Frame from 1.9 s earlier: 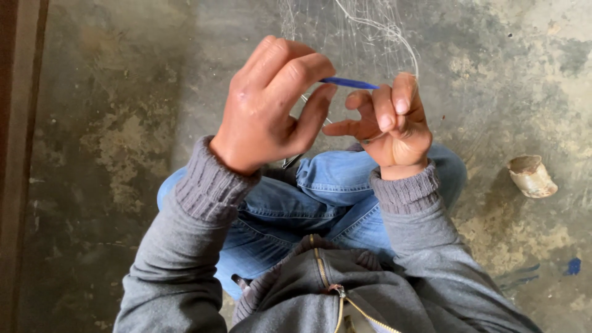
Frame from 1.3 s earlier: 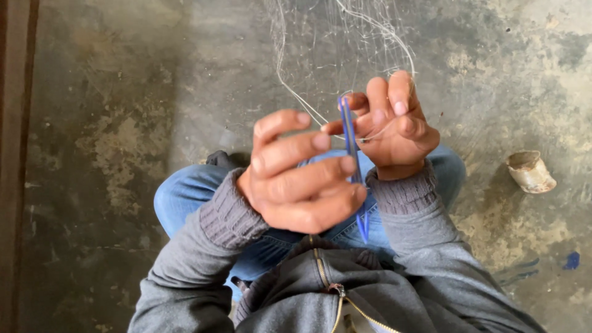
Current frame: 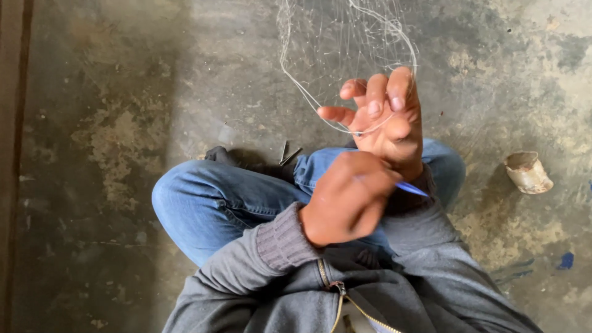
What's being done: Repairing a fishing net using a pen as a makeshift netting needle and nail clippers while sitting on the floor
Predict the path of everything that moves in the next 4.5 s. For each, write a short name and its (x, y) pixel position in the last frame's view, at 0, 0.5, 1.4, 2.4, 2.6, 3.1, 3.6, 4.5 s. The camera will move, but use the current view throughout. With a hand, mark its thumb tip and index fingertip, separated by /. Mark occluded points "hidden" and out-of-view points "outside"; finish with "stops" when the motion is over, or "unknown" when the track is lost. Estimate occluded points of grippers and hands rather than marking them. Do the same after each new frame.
blue netting needle: (384, 181) (352, 123) (339, 156) (343, 193) (342, 194) (352, 218) (352, 229) (328, 93)
white fishing net with cord: (347, 51) (342, 50) (344, 39) (343, 42) (340, 45) (336, 47) (339, 45) (348, 37)
left hand: (380, 185)/(396, 180) (346, 128)/(352, 126) (361, 171)/(361, 181) (361, 207)/(362, 210) (360, 209)/(362, 209) (343, 220)/(358, 209) (337, 226)/(357, 214) (308, 93)/(319, 93)
right hand: (400, 130)/(395, 109) (393, 128)/(394, 114) (408, 124)/(400, 125) (428, 112)/(394, 121) (424, 112)/(391, 122) (409, 112)/(382, 122) (384, 122)/(385, 123) (372, 96)/(383, 111)

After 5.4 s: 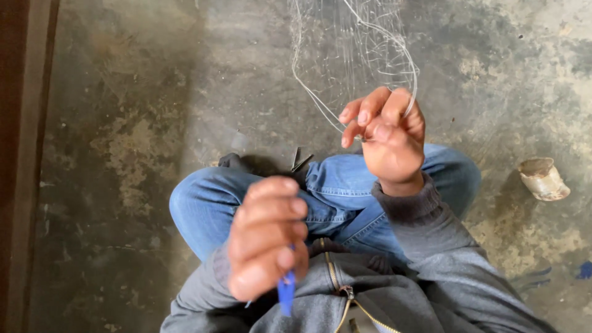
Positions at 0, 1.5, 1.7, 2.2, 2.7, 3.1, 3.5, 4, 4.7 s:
blue netting needle: (287, 273) (371, 149) (372, 206) (267, 271) (343, 107) (342, 106) (342, 112) (350, 241) (385, 267)
white fishing net with cord: (356, 54) (344, 58) (350, 57) (359, 54) (368, 50) (365, 51) (358, 49) (356, 55) (369, 64)
left hand: (291, 262)/(283, 262) (361, 152)/(368, 143) (390, 228)/(399, 235) (282, 272)/(268, 268) (336, 109)/(340, 100) (337, 105)/(338, 102) (340, 113)/(343, 102) (362, 246)/(356, 251) (386, 323)/(408, 324)
right hand: (377, 129)/(387, 128) (407, 139)/(381, 150) (392, 145)/(385, 142) (379, 135)/(388, 131) (400, 92)/(390, 114) (405, 98)/(393, 118) (395, 103)/(383, 123) (407, 108)/(384, 123) (468, 170)/(424, 178)

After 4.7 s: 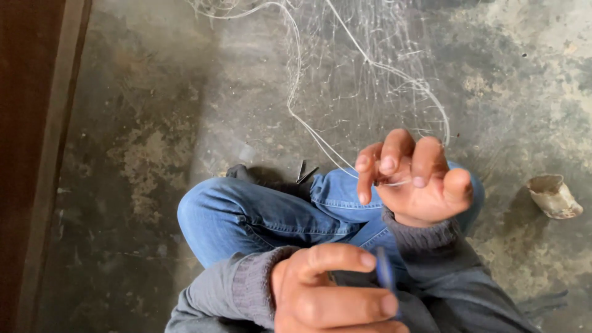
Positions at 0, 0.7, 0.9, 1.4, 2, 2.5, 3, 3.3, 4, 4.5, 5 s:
blue netting needle: (385, 276) (396, 292) stops
metal nail clippers: (306, 174) (302, 162) (301, 160) (299, 155) (352, 189) (354, 188) (350, 184) (340, 184) (328, 161) (322, 150) (322, 150)
white fishing net with cord: (365, 79) (375, 84) (388, 77) (400, 77) (374, 79) (379, 78) (375, 79) (375, 77) (374, 68) (333, 73) (331, 77)
left hand: (379, 325)/(402, 327) (305, 155)/(306, 155) (308, 162)/(305, 151) (307, 170)/(305, 138) (355, 196)/(332, 179) (354, 206)/(337, 180) (352, 194)/(337, 183) (343, 190)/(331, 182) (325, 156)/(328, 129) (264, 138)/(270, 139) (263, 134)/(271, 133)
right hand: (460, 178)/(419, 186) (465, 176)/(422, 177) (485, 172)/(436, 178) (502, 155)/(458, 172) (457, 184)/(420, 181) (449, 183)/(417, 182) (448, 187)/(417, 181) (447, 182)/(417, 175) (456, 104)/(457, 99) (420, 92)/(406, 89) (411, 93)/(400, 96)

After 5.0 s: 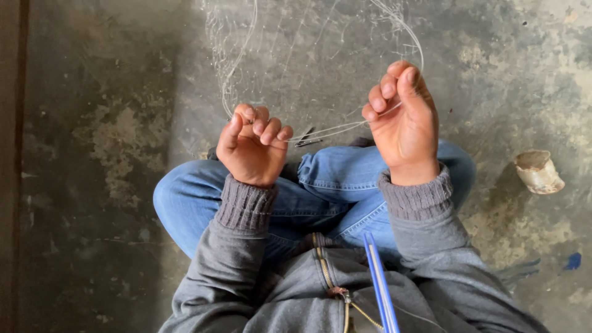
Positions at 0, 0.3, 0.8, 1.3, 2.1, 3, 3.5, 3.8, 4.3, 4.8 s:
white fishing net with cord: (316, 54) (322, 54) (329, 56) (333, 61) (333, 57) (327, 51) (326, 48) (326, 47) (327, 46) (313, 49)
left hand: (240, 120)/(249, 119) (244, 118)/(248, 117) (264, 117)/(281, 97) (319, 121)/(317, 118) (307, 102)/(316, 122) (314, 107)/(323, 118) (311, 107)/(323, 120) (311, 108)/(322, 121) (312, 113)/(322, 119) (263, 107)/(273, 99)
right hand: (407, 74)/(395, 76) (406, 77)/(393, 79) (397, 76)/(385, 74) (386, 82)/(371, 81) (384, 87)/(367, 89) (370, 97)/(356, 95) (389, 78)/(371, 97) (402, 75)/(384, 98) (402, 76)/(385, 98) (414, 71)/(398, 93)

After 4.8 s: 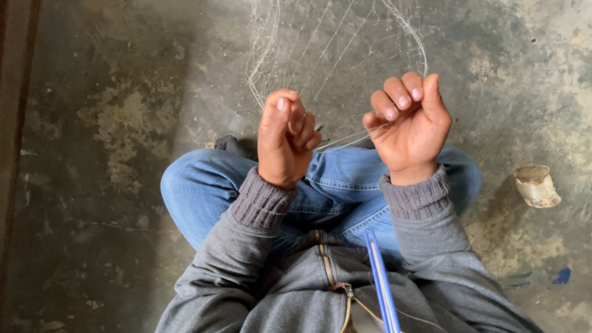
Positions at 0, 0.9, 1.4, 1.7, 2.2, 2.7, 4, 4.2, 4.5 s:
white fishing net with cord: (338, 48) (340, 49) (345, 49) (342, 49) (346, 50) (352, 50) (342, 53) stops
left hand: (283, 101)/(293, 95) (292, 106)/(304, 101) (292, 111)/(303, 105) (292, 112)/(303, 106) (292, 110)/(303, 104) (330, 128)/(335, 98) (324, 113)/(333, 108) (321, 110)/(332, 102) (261, 95)/(304, 82)
right hand: (434, 78)/(417, 98) (434, 81)/(414, 102) (438, 84)/(419, 103) (433, 84)/(414, 104) (437, 86)/(419, 106) (435, 91)/(416, 110) (405, 99)/(391, 116) (408, 95)/(394, 114) (416, 93)/(400, 110)

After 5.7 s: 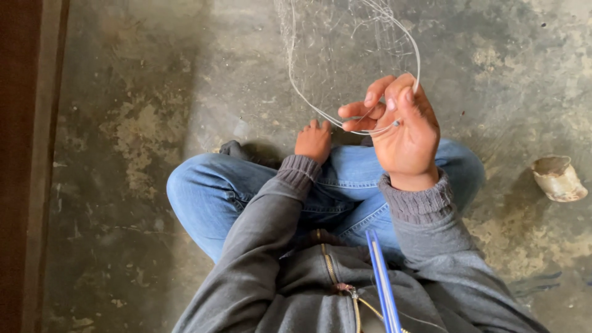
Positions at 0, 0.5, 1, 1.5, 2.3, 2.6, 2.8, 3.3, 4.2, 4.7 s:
metal nail clippers: hidden (301, 151) (310, 144) (310, 144) (307, 141) (292, 144) (320, 131) (325, 124) (319, 118) (275, 104)
white fishing net with cord: (352, 48) (353, 54) (350, 54) (355, 53) (352, 51) (350, 51) (339, 50) (331, 45) (330, 44) (350, 43)
left hand: (327, 135)/(324, 131) (298, 157)/(277, 120) (303, 157)/(284, 130) (303, 155)/(284, 132) (297, 149)/(286, 139) (281, 154)/(255, 133) (307, 146)/(297, 115) (320, 133)/(296, 108) (309, 124)/(291, 111) (279, 112)/(274, 90)
right hand: (412, 88)/(395, 105) (408, 96)/(393, 113) (401, 102)/(386, 119) (398, 105)/(384, 119) (395, 107)/(382, 121) (391, 111)/(381, 124) (385, 120)/(375, 133) (380, 119)/(371, 133) (377, 122)/(367, 136) (403, 88)/(387, 101)

